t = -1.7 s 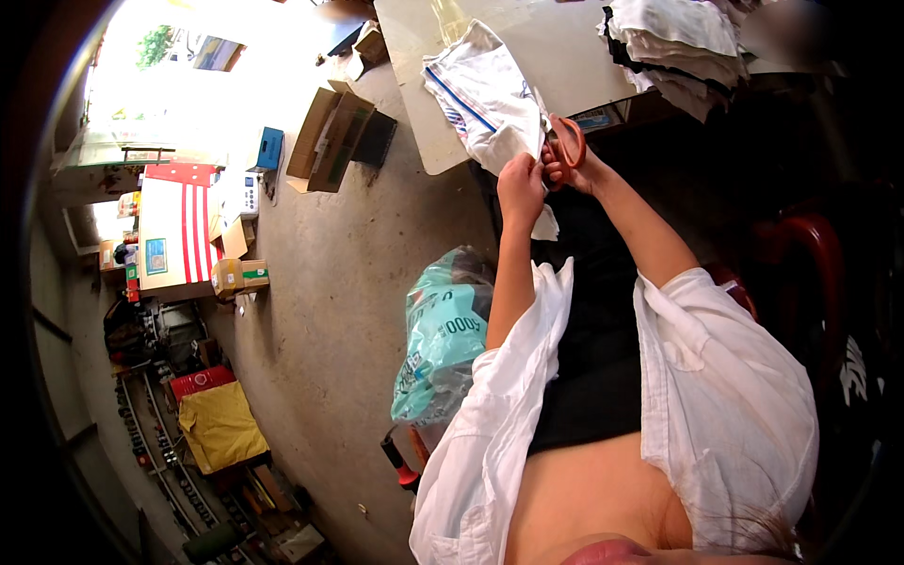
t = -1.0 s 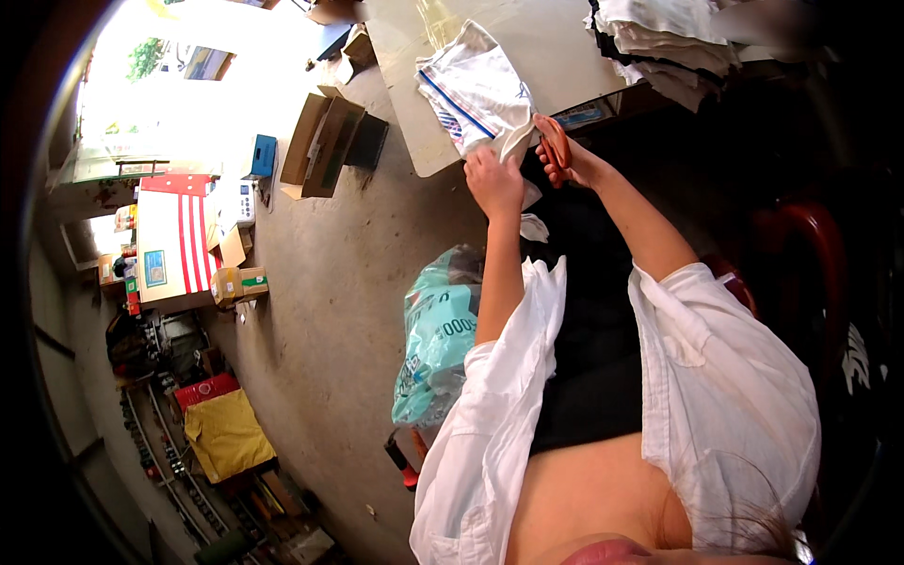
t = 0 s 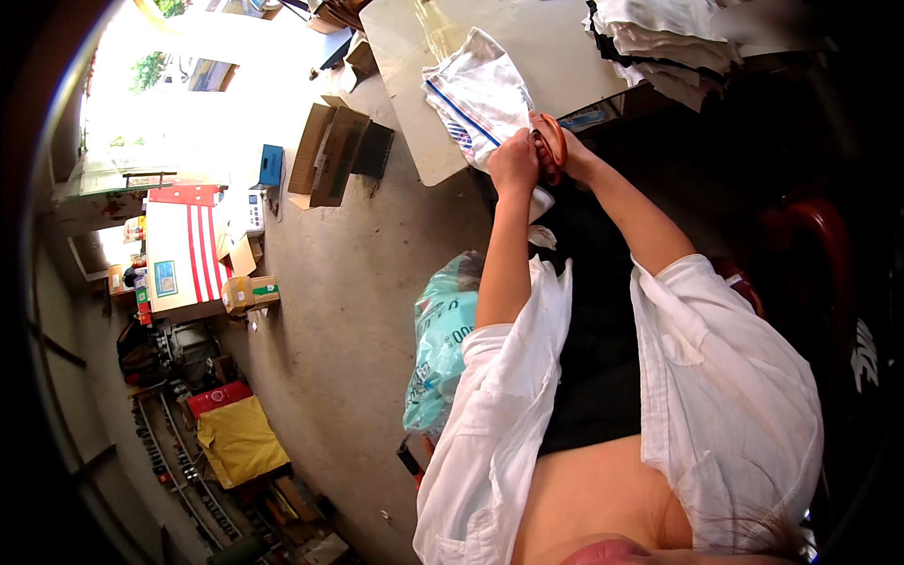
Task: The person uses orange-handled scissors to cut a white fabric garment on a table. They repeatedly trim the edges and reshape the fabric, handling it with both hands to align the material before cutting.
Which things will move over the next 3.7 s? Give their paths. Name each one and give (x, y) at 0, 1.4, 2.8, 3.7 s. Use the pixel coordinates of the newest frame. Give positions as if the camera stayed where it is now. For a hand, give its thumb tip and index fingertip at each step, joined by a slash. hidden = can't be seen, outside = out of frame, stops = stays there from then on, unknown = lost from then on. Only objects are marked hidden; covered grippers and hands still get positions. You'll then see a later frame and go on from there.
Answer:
orange-handled scissors: (545, 140) (556, 134) (569, 130) (561, 121)
white garment with blue print: (480, 99) (494, 127) (488, 99) (499, 101)
left hand: (532, 138)/(528, 144) (593, 462)/(603, 398) (535, 114)/(528, 109) (540, 127)/(541, 127)
right hand: (536, 116)/(541, 145) (534, 112)/(546, 139) (561, 105)/(559, 141) (550, 95)/(550, 129)

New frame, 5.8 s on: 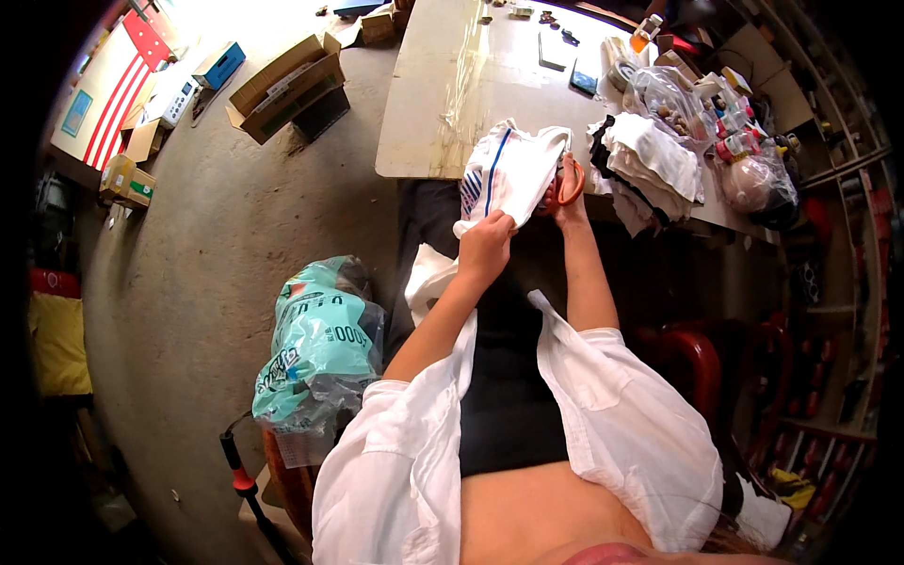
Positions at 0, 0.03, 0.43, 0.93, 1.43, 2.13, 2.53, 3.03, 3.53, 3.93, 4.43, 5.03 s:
orange-handled scissors: (568, 175) (569, 175) (572, 166) (567, 157) (562, 166) (682, 137) (760, 150) (683, 85) (574, 180) (573, 207) (528, 223) (527, 228)
white garment with blue print: (508, 172) (509, 172) (509, 184) (499, 191) (501, 200) (592, 161) (617, 174) (508, 90) (469, 145) (471, 142) stops
left hand: (507, 232)/(506, 231) (510, 232)/(509, 231) (507, 243)/(506, 239) (504, 248)/(502, 245) (512, 249)/(510, 246) (545, 256)/(541, 253) (496, 211)/(498, 206) (372, 81)/(374, 74) (357, 176)/(360, 173) (440, 180)/(438, 160) (441, 183)/(438, 172) (444, 186)/(439, 176)
right hand: (564, 159)/(530, 164) (569, 160)/(537, 167) (571, 147)/(543, 148) (561, 138)/(543, 147) (540, 156)/(540, 165) (671, 114)/(661, 97) (751, 124)/(745, 107) (658, 59)/(661, 58) (548, 170)/(559, 178) (558, 193)/(565, 200) (512, 211)/(518, 220) (517, 209)/(515, 223)

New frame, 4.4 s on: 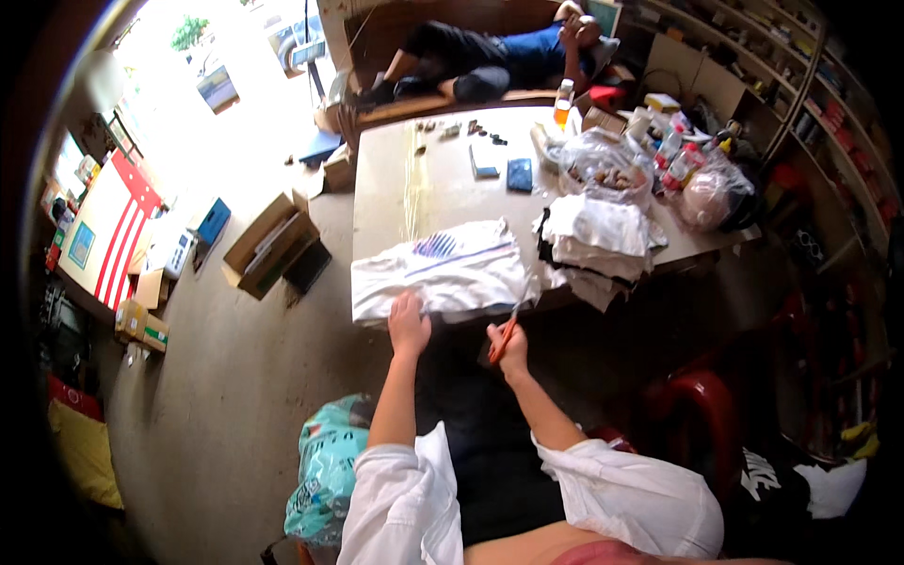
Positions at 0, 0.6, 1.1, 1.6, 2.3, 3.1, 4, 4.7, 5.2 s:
orange-handled scissors: (507, 332) (507, 337) (492, 329) (512, 329) (511, 328) (489, 338) (485, 345) (479, 353) (486, 355)
left hand: (423, 315)/(418, 306) (427, 316)/(420, 308) (416, 311)/(402, 306) (436, 304)/(433, 307) (431, 306)/(434, 307) (445, 283)/(443, 280) (453, 287)/(447, 295) (419, 302)/(421, 307) (450, 274)/(443, 269)
right hand: (490, 325)/(498, 332) (492, 323)/(496, 335) (479, 325)/(481, 336) (498, 320)/(501, 333) (495, 323)/(498, 334) (474, 335)/(480, 350) (473, 338)/(477, 359) (469, 346)/(473, 366) (479, 349)/(476, 368)

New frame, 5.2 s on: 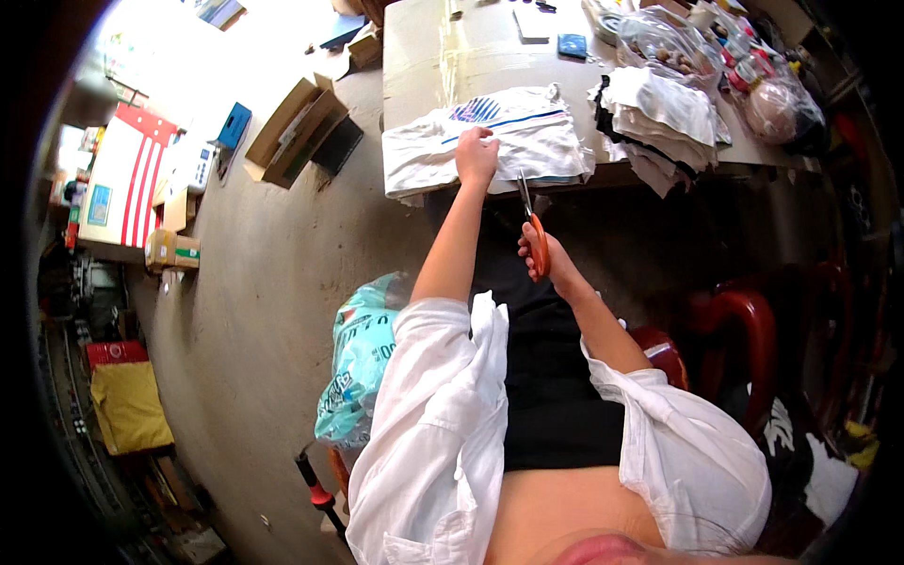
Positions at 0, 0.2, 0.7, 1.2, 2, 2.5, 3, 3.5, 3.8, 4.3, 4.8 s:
orange-handled scissors: (535, 230) (560, 210) (575, 198) (573, 200) (568, 192) (515, 216) (475, 219) (478, 213) (480, 209) (496, 197) (485, 201)
left hand: (496, 140)/(487, 134) (541, 137)/(533, 120) (543, 136)/(543, 124) (517, 142)/(526, 135) (538, 118)/(535, 110) (391, 116)/(405, 107) (416, 135)/(415, 143) (422, 143)/(417, 142) (422, 139)/(417, 138) (435, 165)/(430, 164) (412, 173)/(411, 174)
right hand: (528, 223)/(523, 245) (555, 203)/(545, 220) (574, 190)/(557, 200) (571, 192)/(557, 202) (575, 193)/(550, 196) (521, 217)/(498, 229) (486, 208)/(463, 233) (494, 201)/(465, 229) (496, 199)/(464, 225) (516, 183)/(477, 203) (497, 187)/(478, 214)

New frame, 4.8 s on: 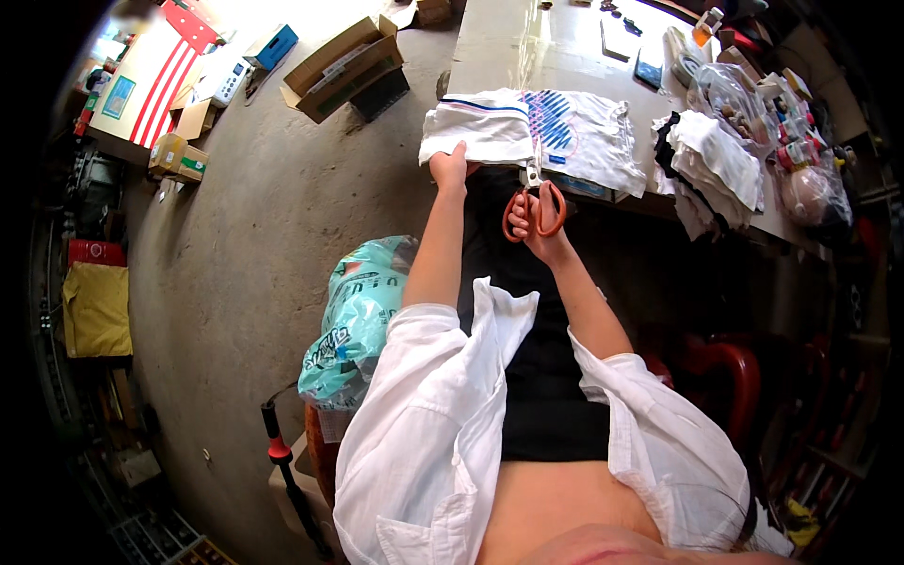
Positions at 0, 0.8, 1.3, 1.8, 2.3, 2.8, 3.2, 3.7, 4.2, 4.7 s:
orange-handled scissors: (534, 191) (536, 180) (534, 184) (540, 179) (546, 173) (545, 179) (541, 190) (539, 191) (536, 187) (544, 183)
white garment with blue print: (533, 136) (538, 134) (541, 133) (546, 133) (547, 133) (552, 134) (547, 136) (543, 135) (547, 138) (550, 136)
left hand: (460, 141)/(458, 141) (519, 153)/(519, 169) (519, 148)/(527, 156) (518, 156)/(516, 172) (512, 159)/(511, 176) (506, 158)/(516, 167) (507, 170)/(510, 172) (505, 159)/(511, 173) (509, 162)/(509, 183) (513, 160)/(515, 181)
right hand: (549, 181)/(523, 202) (564, 167)/(523, 194) (547, 169)/(528, 198) (545, 163)/(525, 192) (554, 153)/(521, 180) (554, 158)/(530, 178) (551, 176)/(526, 189) (552, 178)/(523, 198) (538, 165)/(522, 185) (549, 163)/(528, 189)

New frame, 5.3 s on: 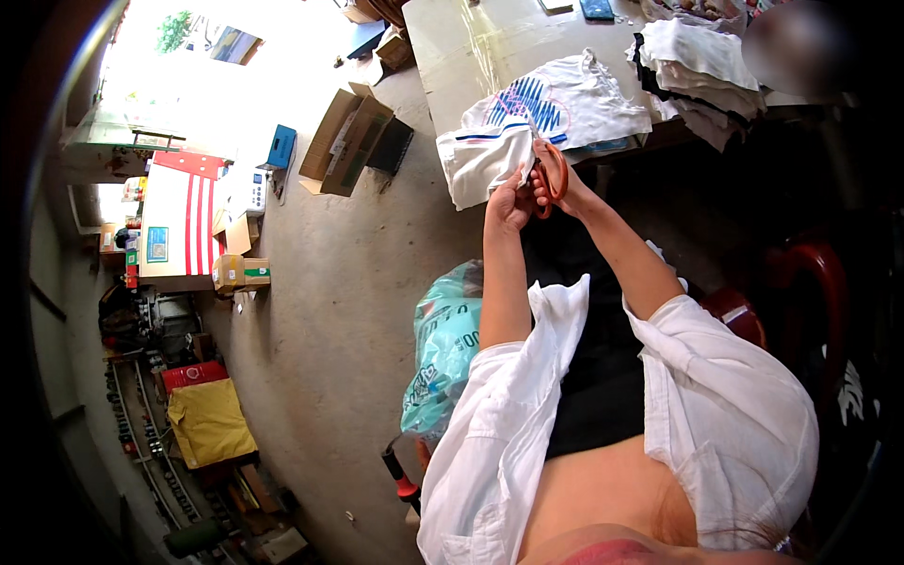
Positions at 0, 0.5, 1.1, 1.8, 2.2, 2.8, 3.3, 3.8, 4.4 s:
orange-handled scissors: (545, 167) (548, 159) (553, 161) (556, 152) (562, 135) (550, 123) (419, 64) (621, 59) (587, 186)
white garment with blue print: (537, 121) (537, 121) (536, 123) (531, 127) (508, 144) (477, 163) (431, 167) (511, 136) (451, 151)
left hand: (518, 164)/(532, 172) (515, 176)/(531, 176) (517, 177)/(533, 174) (528, 167)/(540, 156) (535, 162)/(539, 160) (520, 157)/(526, 152) (413, 186)/(413, 174) (503, 164)/(506, 156) (447, 289)/(456, 308)
right hand: (537, 141)/(536, 172) (542, 140)/(536, 179) (545, 131)/(539, 167) (550, 116)/(544, 147) (563, 95)/(538, 132) (518, 142)/(538, 132) (404, 91)/(411, 89) (606, 71)/(618, 68) (570, 188)/(581, 193)

